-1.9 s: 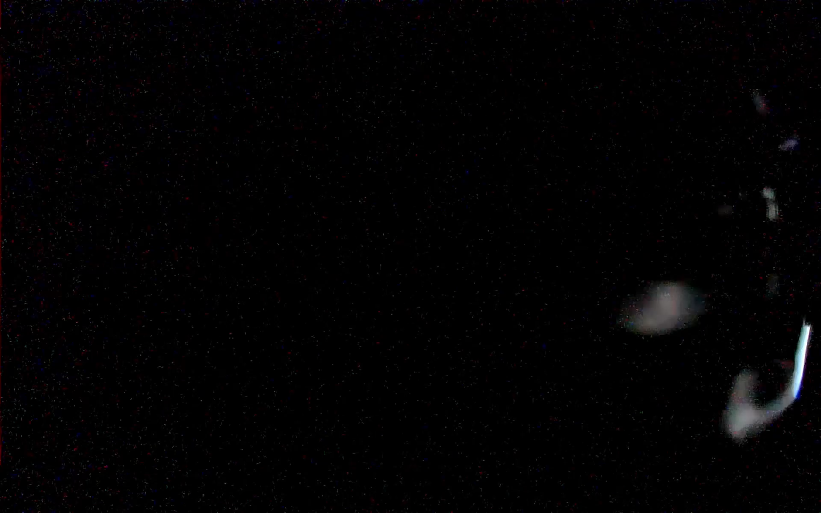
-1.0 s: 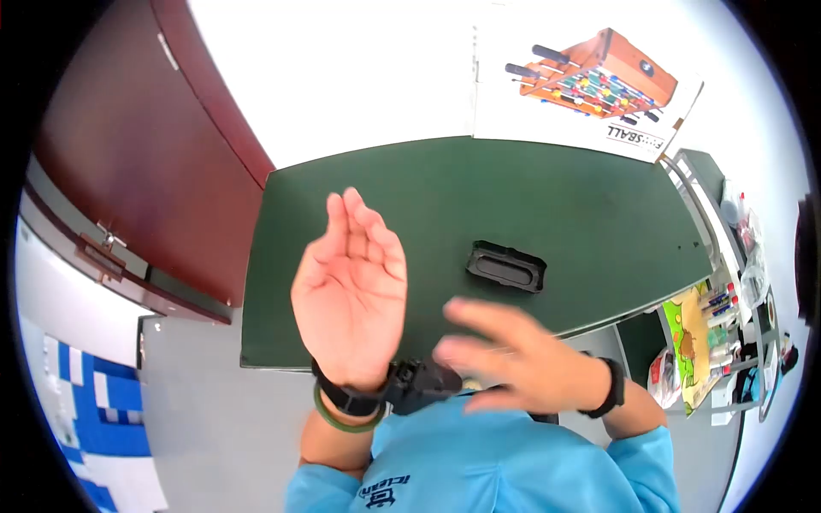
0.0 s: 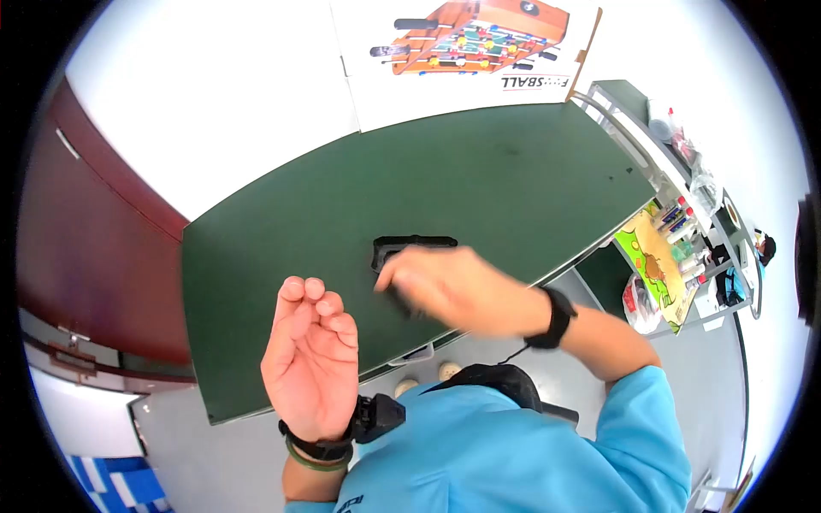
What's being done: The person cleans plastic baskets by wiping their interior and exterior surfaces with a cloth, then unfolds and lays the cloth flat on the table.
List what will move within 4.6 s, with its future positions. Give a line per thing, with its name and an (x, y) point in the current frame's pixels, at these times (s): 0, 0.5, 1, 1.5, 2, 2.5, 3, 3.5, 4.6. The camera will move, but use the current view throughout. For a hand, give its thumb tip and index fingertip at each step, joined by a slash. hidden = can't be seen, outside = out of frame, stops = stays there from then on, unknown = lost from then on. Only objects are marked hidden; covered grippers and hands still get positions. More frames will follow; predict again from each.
black plastic tray: (413, 248) (413, 248) (413, 248) (413, 248) (413, 248) (410, 258) (489, 220) (682, 212) hidden
small black lens cap: hidden (411, 251) (411, 251) (411, 251) (411, 251) (397, 249) (483, 200) hidden hidden
small black lens cap: hidden hidden hidden hidden (430, 299) (435, 250) (510, 212) hidden hidden
left hand: (296, 309)/(291, 282) (429, 354)/(403, 296) (468, 377)/(460, 339) (488, 405)/(477, 347) (415, 283)/(422, 276) (400, 267)/(409, 252) (395, 390)/(401, 387) (390, 371)/(388, 369) (449, 442)/(449, 441)
right hand: (406, 290)/(395, 286) (406, 203)/(400, 188) (405, 231)/(396, 213) (432, 228)/(424, 214) (460, 231)/(451, 208) (460, 276)/(453, 217) (519, 233)/(525, 200) (680, 222)/(687, 224) (725, 233)/(730, 228)

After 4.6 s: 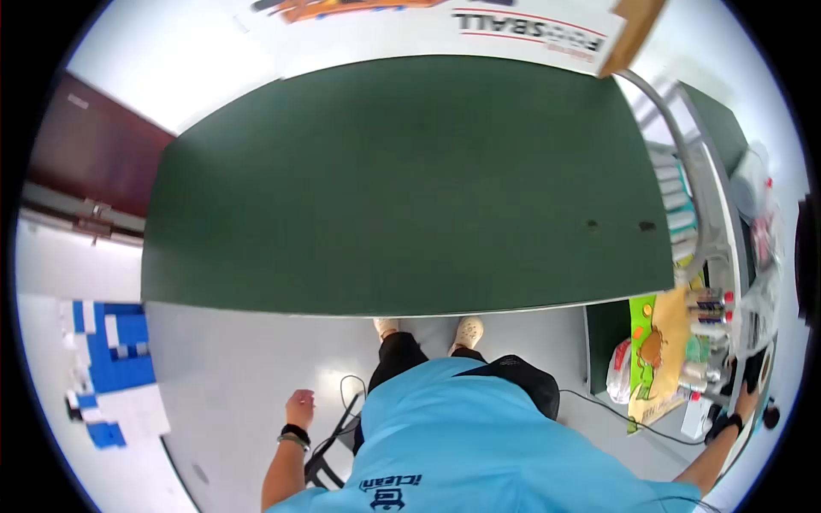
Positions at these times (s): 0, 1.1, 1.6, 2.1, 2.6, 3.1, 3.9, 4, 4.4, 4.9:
black chair: (333, 451) (333, 451) (422, 443) (434, 433) (454, 415) (447, 412) (465, 400) (465, 400) hidden hidden
left hand: (309, 392)/(310, 391) (301, 336)/(299, 327) (334, 321)/(332, 312) (345, 317)/(340, 311) (334, 311)/(330, 307) (324, 308)/(319, 306) (330, 316)/(326, 317) (327, 324)/(325, 324) (313, 315)/(315, 314) (309, 294)/(302, 279)
right hand: (747, 381)/(756, 378) (474, 451)/(478, 449) (459, 438)/(474, 444) (467, 420)/(476, 430) (446, 378)/(458, 373) (430, 375)/(434, 376) (417, 499)/(416, 505) (437, 471)/(440, 470) (492, 347)/(494, 339) (490, 316)/(488, 307)

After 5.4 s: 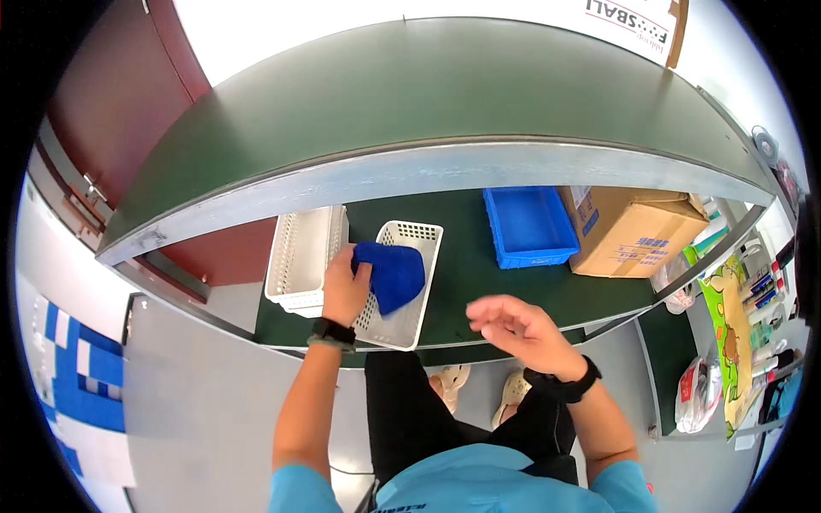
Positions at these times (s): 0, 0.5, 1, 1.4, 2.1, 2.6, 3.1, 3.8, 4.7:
white perforated plastic basket: (399, 286) (397, 287) (456, 297) (466, 308) (465, 310) (469, 313) (469, 312) (469, 312) (478, 313)
blue cloth: (391, 273) (531, 323) (504, 340) (488, 242) (469, 260) (488, 248) (472, 267) (469, 282) (473, 299)
left hand: (368, 263)/(367, 251) (440, 351)/(417, 311) (433, 335)/(442, 337) (443, 347)/(453, 358) (439, 338)/(448, 346) (439, 352)/(452, 360) (439, 352)/(450, 358) (436, 351)/(448, 359) (441, 352)/(462, 356)
right hand: (485, 331)/(474, 305) (572, 318)/(551, 301) (504, 358)/(508, 321) (476, 258)/(480, 234) (459, 293)/(463, 259) (479, 261)/(492, 234) (468, 287)/(476, 253) (470, 303)/(474, 269) (470, 319)/(474, 285)

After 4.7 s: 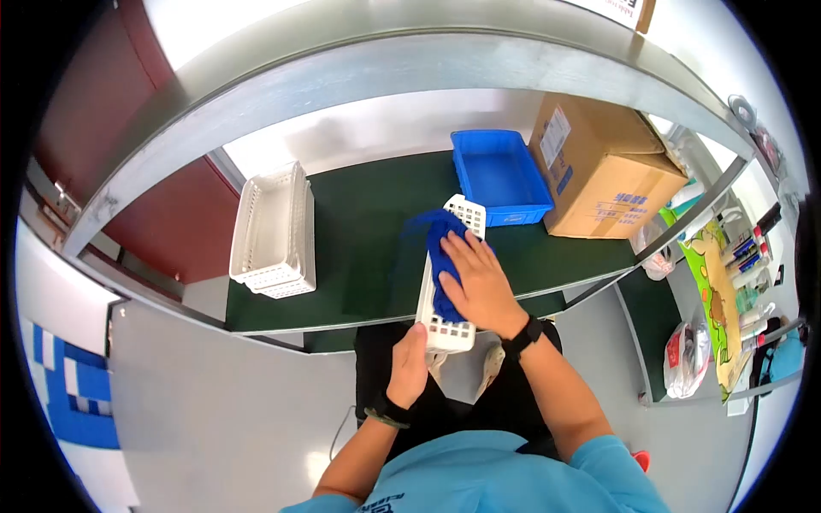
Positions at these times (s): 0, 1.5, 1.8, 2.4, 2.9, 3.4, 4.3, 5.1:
white perforated plastic basket: (452, 276) (385, 282) (384, 280) (378, 274) (361, 271) (417, 281) (419, 290) (397, 290)
blue cloth: (445, 260) (413, 292) (406, 272) (407, 292) (397, 279) (401, 302) (432, 289) (471, 278)
left hand: (414, 318)/(438, 322) (362, 300)/(397, 253) (371, 317)/(407, 270) (351, 322)/(404, 277) (346, 305)/(377, 264) (346, 325)/(365, 305) (427, 369)/(416, 343) (329, 329)/(354, 310)
right hand: (443, 280)/(444, 245) (410, 337)/(394, 266) (414, 342)/(394, 275) (409, 324)/(395, 256) (414, 342)/(395, 282) (417, 324)/(409, 274) (414, 341)/(432, 281) (450, 320)/(453, 275)

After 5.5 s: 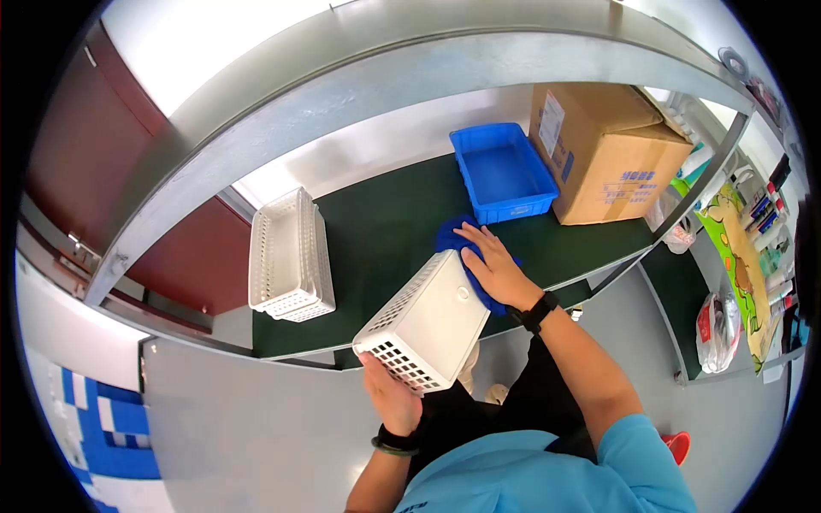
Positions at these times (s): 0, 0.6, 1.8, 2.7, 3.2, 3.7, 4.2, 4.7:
white perforated plastic basket: (425, 321) (448, 310) (425, 285) (411, 287) (440, 287) (450, 285) (454, 282) (456, 282)
blue cloth: (472, 256) (455, 307) (518, 284) (510, 304) (504, 278) (488, 291) (448, 309) (469, 292)
left hand: (361, 354)/(386, 332) (416, 358)/(418, 348) (419, 366)/(433, 352) (400, 343)/(372, 315) (408, 349)/(392, 315) (411, 344)/(392, 305) stops
right hand: (463, 253)/(459, 230) (472, 301)/(456, 280) (548, 248)/(525, 246) (513, 289)/(516, 269) (466, 295)/(465, 272) (456, 304)/(455, 281) (431, 342)/(426, 329) (452, 320)/(447, 304)

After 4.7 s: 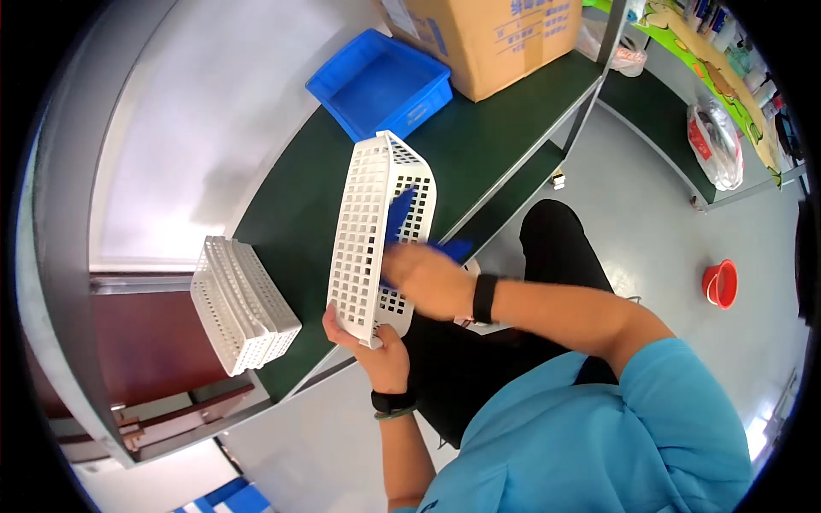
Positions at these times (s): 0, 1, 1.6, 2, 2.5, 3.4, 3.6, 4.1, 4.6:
white perforated plastic basket: (381, 239) (382, 253) (387, 245) (387, 244) (367, 272) (371, 263) (372, 261) (419, 283) (397, 283)
blue cloth: (407, 237) (417, 194) (409, 208) (408, 266) (425, 243) (379, 259) (368, 286) (405, 270) (379, 281)
left hand: (378, 329)/(331, 302) (382, 344)/(333, 315) (382, 340)/(334, 307) (379, 334)/(332, 304) (347, 332)/(321, 323) (375, 322)/(343, 298) (374, 320)/(345, 296) (366, 315)/(356, 299) (376, 313)/(349, 302)
right hand: (404, 280)/(391, 265) (419, 224)/(407, 213) (420, 240)/(410, 232) (399, 304)/(393, 298) (399, 200)/(386, 205) (392, 280)/(365, 262) (376, 293)/(352, 288) (420, 267)/(405, 263) (383, 289)/(356, 264)

